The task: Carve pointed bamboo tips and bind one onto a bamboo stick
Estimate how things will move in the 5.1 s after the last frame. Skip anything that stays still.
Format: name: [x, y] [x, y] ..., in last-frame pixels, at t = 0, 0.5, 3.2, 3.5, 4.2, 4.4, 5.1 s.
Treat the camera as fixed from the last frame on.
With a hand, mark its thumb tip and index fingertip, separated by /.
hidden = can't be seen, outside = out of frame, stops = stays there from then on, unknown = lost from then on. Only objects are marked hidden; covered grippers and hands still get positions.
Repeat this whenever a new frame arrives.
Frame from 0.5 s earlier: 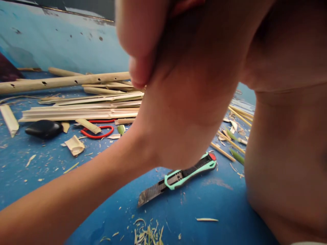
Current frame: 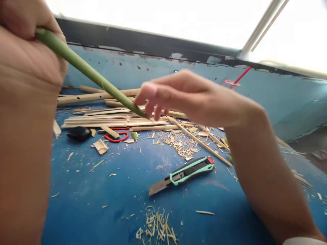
pointed green bamboo strip: hidden [75, 47] hidden [126, 28] hidden hidden [135, 133]
scissors with yellow and red handles: hidden hidden hidden [175, 23] [244, 134] [230, 149] [221, 161]

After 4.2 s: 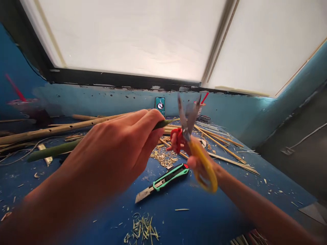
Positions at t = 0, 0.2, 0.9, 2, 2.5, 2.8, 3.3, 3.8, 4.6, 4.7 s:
pointed green bamboo strip: [84, 143] [102, 146] [123, 149] [123, 159] [108, 155] [124, 163] [163, 176] [176, 168] stops
scissors with yellow and red handles: [191, 143] [190, 154] [190, 165] [189, 158] [186, 165] [184, 166] [189, 162] [184, 169] [179, 162] [179, 158]
left hand: [159, 130]/[156, 134] [167, 140]/[167, 139] [173, 150]/[178, 152] [167, 155]/[182, 153] [168, 146]/[168, 149] [169, 149]/[173, 153] [182, 149]/[178, 156] [178, 148]/[178, 158] [179, 143]/[172, 155] [180, 142]/[172, 154]
right hand: [192, 162]/[175, 146] [184, 173]/[175, 153] [180, 182]/[178, 156] [174, 164]/[187, 167] [181, 177]/[176, 169] [179, 176]/[174, 170] [186, 170]/[177, 168] [182, 182]/[175, 172] [174, 164]/[179, 171] [175, 160]/[178, 174]

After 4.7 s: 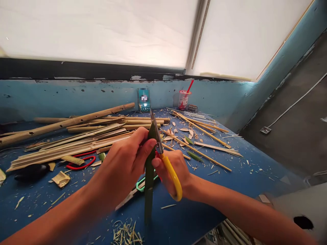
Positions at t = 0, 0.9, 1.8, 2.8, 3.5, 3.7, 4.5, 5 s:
pointed green bamboo strip: [150, 171] [140, 182] [143, 186] [133, 184] [141, 185] [139, 183] [126, 174] [138, 181]
scissors with yellow and red handles: [162, 155] [163, 163] [161, 163] [164, 164] [161, 170] [159, 162] [164, 164] [163, 164]
left hand: [155, 140]/[147, 155] [155, 147]/[157, 155] [157, 145]/[152, 156] [152, 143]/[152, 165] [153, 149]/[157, 165] [153, 144]/[154, 162] [148, 141]/[146, 159] [152, 146]/[152, 165]
right hand: [149, 162]/[160, 174] [153, 183]/[146, 172] [145, 174]/[155, 178] [155, 177]/[146, 168] [147, 184]/[150, 177] [146, 174]/[150, 185] [151, 183]/[148, 170] [150, 181]/[152, 175]

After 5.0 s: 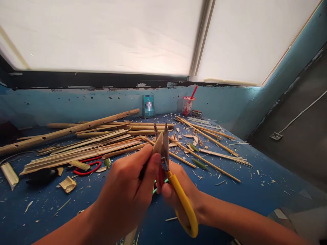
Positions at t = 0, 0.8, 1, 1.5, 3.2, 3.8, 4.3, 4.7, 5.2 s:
pointed green bamboo strip: [144, 191] [151, 191] [147, 190] [146, 189] [130, 191] [140, 191] [143, 188] [125, 184] [117, 191]
scissors with yellow and red handles: [169, 174] [165, 172] [166, 170] [166, 173] hidden [169, 176] [168, 180] [170, 185] [168, 188]
left hand: [158, 155]/[158, 174] [156, 155]/[158, 172] [153, 149]/[152, 168] [158, 153]/[160, 170] [152, 148]/[159, 159] [156, 155]/[158, 170] [150, 146]/[148, 175] [139, 144]/[131, 192] [127, 144]/[130, 193]
right hand: [156, 192]/[158, 184] [153, 192]/[157, 187] [155, 186]/[160, 187] [156, 198]/[150, 185] unknown

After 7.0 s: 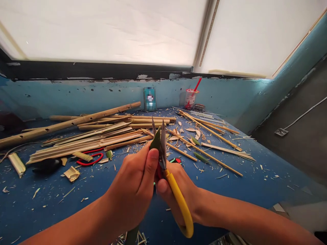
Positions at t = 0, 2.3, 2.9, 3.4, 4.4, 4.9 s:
pointed green bamboo strip: [145, 187] hidden [106, 179] [120, 185] stops
green and black utility knife: [174, 161] [147, 186] [156, 173] [156, 183] [151, 191] [156, 194]
right hand: [152, 189]/[153, 180] [153, 192]/[148, 178] [161, 180]/[153, 166] [154, 191]/[160, 182] [145, 199]/[158, 193] [150, 204]/[162, 197]

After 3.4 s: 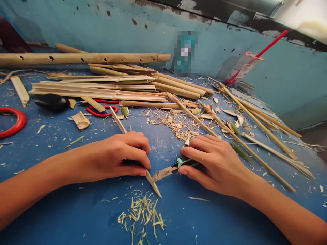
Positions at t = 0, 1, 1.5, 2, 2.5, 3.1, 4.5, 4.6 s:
green and black utility knife: [184, 163] [174, 169] [180, 175] [180, 164] [178, 165] [187, 171] [185, 168] [187, 170]
right hand: [178, 170]/[181, 159] [165, 175]/[178, 172] [170, 183]/[183, 178] [169, 174]/[167, 173] [163, 175]/[169, 175] [168, 188]/[179, 190] [160, 189]/[180, 190] [161, 191]/[180, 191]

